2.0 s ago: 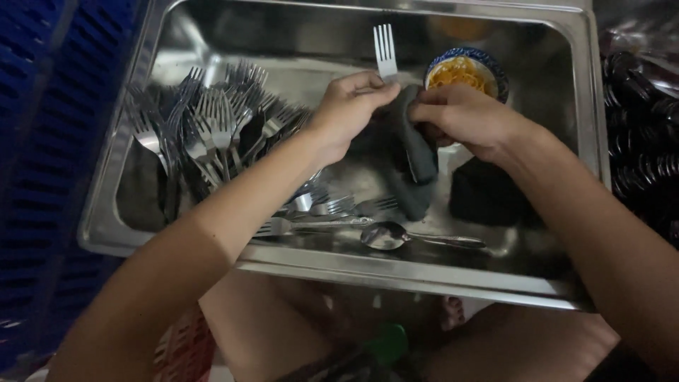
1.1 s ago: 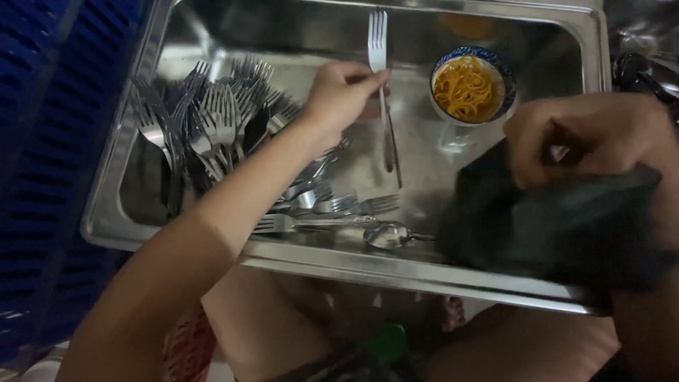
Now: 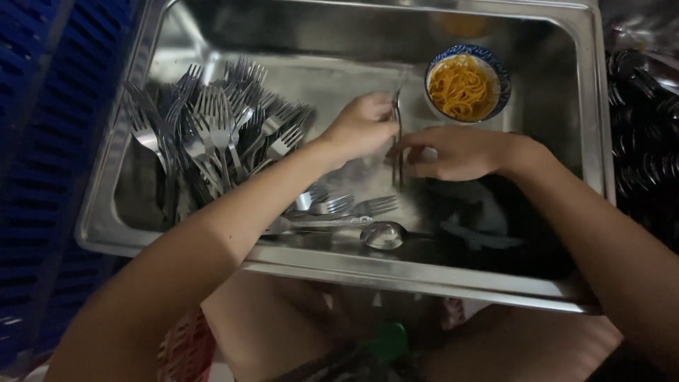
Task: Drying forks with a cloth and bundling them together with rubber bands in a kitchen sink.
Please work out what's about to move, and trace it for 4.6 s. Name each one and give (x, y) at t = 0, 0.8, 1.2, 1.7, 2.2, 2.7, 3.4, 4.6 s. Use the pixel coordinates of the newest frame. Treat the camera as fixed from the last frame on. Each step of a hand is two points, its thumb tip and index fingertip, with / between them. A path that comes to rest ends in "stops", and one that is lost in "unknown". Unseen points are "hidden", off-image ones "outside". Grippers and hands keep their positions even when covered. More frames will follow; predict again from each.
dark grey cloth: (477, 215) (477, 215) (455, 223) (464, 181) (468, 131) (435, 110) (436, 101) (432, 122)
steel fork: hidden hidden hidden (362, 116) (376, 105) (396, 108) (398, 116) (402, 113)
left hand: (425, 123)/(398, 93) (349, 142)/(342, 146) (336, 129)/(338, 140) (369, 59)/(365, 65) (376, 79)/(357, 48) (393, 91)/(400, 79) (401, 92)/(395, 85) (407, 100)/(404, 101)
right hand: (407, 176)/(391, 160) (404, 170)/(426, 174) (433, 211)/(409, 180) (511, 123)/(487, 135) (444, 46)/(449, 13) (418, 84)/(406, 57) (425, 54)/(413, 37) (437, 58)/(426, 72)

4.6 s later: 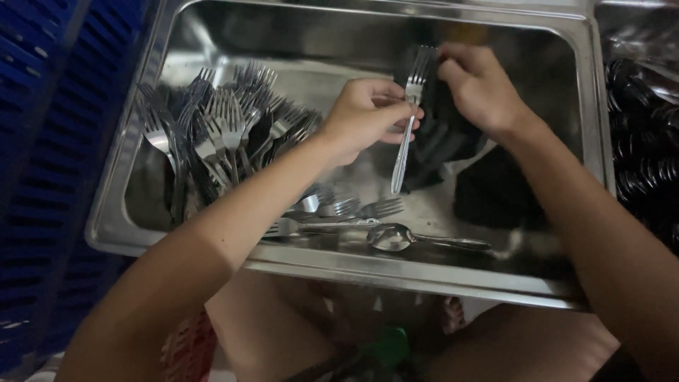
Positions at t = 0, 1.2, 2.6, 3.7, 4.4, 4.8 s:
dark grey cloth: (440, 127) (440, 93) (445, 126) (442, 113) (518, 115) (525, 162)
steel fork: (411, 119) (406, 117) (394, 94) (404, 98) (387, 134) (382, 139)
left hand: (415, 106)/(412, 107) (413, 93)/(410, 90) (382, 79)/(390, 73) (400, 82)/(404, 84) (401, 107)/(387, 105) (382, 112)/(374, 102)
right hand: (444, 66)/(432, 79) (425, 58)/(416, 44) (413, 96)/(414, 80) (439, 59)/(448, 53) (556, 6)/(541, 19) (490, 127)/(527, 102)

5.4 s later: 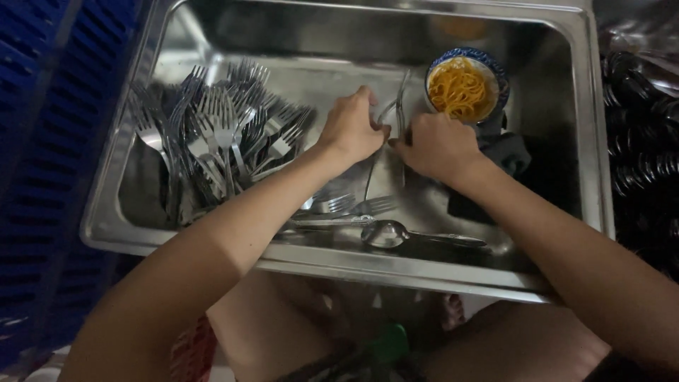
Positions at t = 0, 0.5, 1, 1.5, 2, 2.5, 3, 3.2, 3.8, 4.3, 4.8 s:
dark grey cloth: (503, 152) (503, 152) (503, 152) (475, 162) (488, 151) (446, 122) (443, 122) (448, 112) (446, 121) (444, 121) (439, 112)
steel fork: (376, 143) (391, 133) (399, 127) stops
steel fork: hidden hidden hidden hidden hidden (362, 94) (381, 91) (390, 102) (384, 101) (380, 96) (376, 95)
left hand: (385, 126)/(374, 107) (384, 110)/(385, 100) (376, 83)/(374, 89) (330, 176)/(329, 147) (376, 46)/(370, 66) (381, 53)/(389, 81) (398, 82)/(391, 100) (408, 85)/(400, 113) (404, 84)/(395, 106) (388, 59)/(384, 91) (396, 86)/(407, 63)
right hand: (400, 139)/(425, 149) (391, 148)/(408, 153) (395, 135)/(424, 138) (487, 126)/(490, 123) (453, 70)/(476, 68) (429, 57)/(427, 45) (409, 79)/(402, 63) (434, 53)/(421, 36) (421, 78)/(406, 64) (423, 79)/(412, 55) (434, 63)/(429, 38)

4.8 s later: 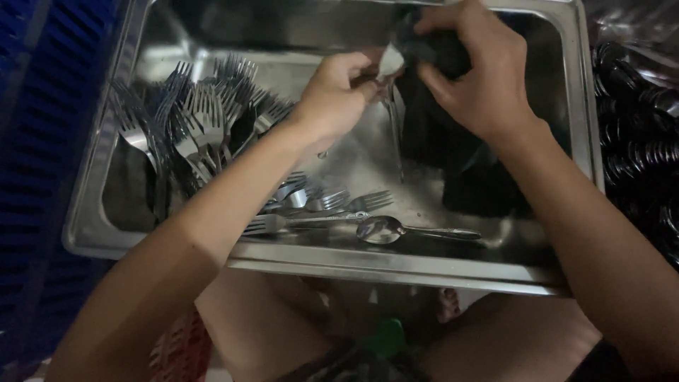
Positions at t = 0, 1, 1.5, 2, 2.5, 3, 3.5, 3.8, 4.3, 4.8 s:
dark grey cloth: (435, 106) (433, 114) (428, 124) (441, 147) (435, 132) (428, 123) (482, 113) (515, 157) (512, 150) (512, 150)
steel fork: (369, 90) (374, 98) (376, 71) (366, 68) (381, 87) (391, 94) (353, 65) (353, 61) (356, 130) (366, 126)
left hand: (389, 80)/(400, 56) (387, 86)/(390, 61) (368, 45)/(353, 51) (357, 37)/(342, 43) (375, 57)/(362, 61) (387, 66)/(374, 71) (358, 55)/(341, 63) (331, 32)/(323, 32) (357, 100)/(348, 106) (370, 120)/(350, 95)
right hand: (428, 56)/(424, 30) (431, 39)/(434, 25) (396, 68)/(412, 54) (414, 109)/(406, 108) (395, 124)/(384, 104) (396, 118)/(393, 96) (459, 65)/(453, 54) (501, 140)/(514, 132) (418, 133)/(441, 132) (389, 144)/(407, 141)

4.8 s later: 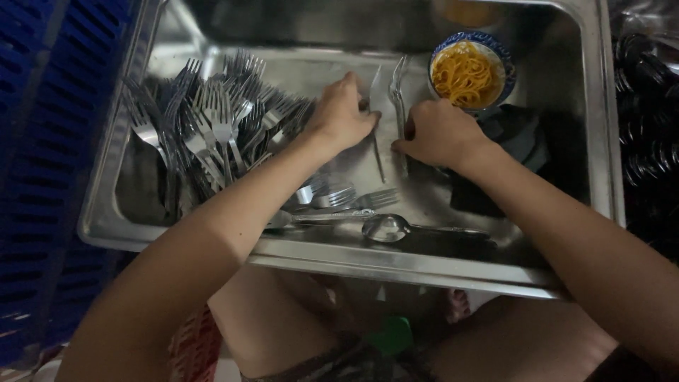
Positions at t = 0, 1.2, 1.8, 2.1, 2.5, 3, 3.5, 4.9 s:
dark grey cloth: (515, 138) (515, 138) (486, 164) (491, 152) (461, 125) (440, 99) (426, 101) (432, 95)
steel fork: (373, 122) (382, 109) stops
steel fork: hidden hidden hidden hidden (365, 75) (351, 66) (386, 99) (398, 106)
left hand: (377, 115)/(357, 91) (353, 85)/(348, 80) (282, 133)/(280, 124) (290, 127)/(293, 120) (374, 56)/(363, 91) (351, 34)/(362, 54) (385, 87)/(396, 77) (402, 93)/(398, 84)
right hand: (396, 141)/(414, 137) (394, 121)/(428, 132) (486, 133)/(489, 132) (477, 57)/(495, 85) (415, 53)/(451, 57) (422, 54)/(414, 32) (406, 72)/(394, 50) (438, 40)/(433, 52)

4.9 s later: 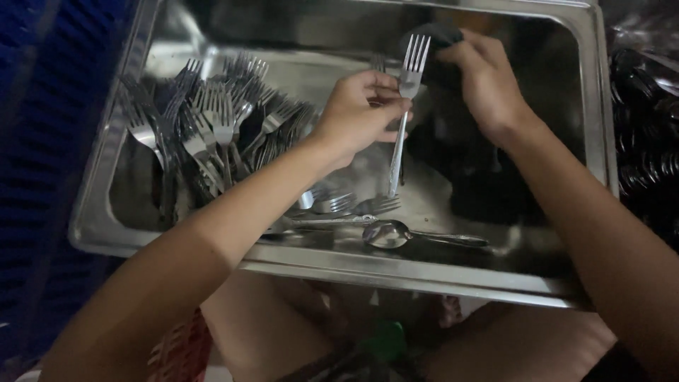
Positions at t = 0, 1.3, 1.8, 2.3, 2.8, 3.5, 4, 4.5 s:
dark grey cloth: (446, 106) (439, 115) (441, 134) (463, 182) (465, 178) (511, 189) stops
steel fork: (404, 115) (386, 99) (384, 95) (378, 83) (384, 81) (368, 123) (365, 132) (376, 120)
left hand: (409, 102)/(405, 92) (371, 60)/(378, 71) (375, 55)/(380, 57) (361, 44)/(370, 62) (376, 43)/(381, 45) (372, 93)/(367, 100) (362, 107)/(347, 92) (377, 111)/(355, 61)
right hand: (445, 50)/(440, 62) (411, 93)/(405, 81) (404, 135)/(399, 116) (429, 189)/(416, 170) (415, 127)/(396, 134) (412, 156)/(450, 160) (394, 145)/(410, 151) (393, 149)/(432, 145)

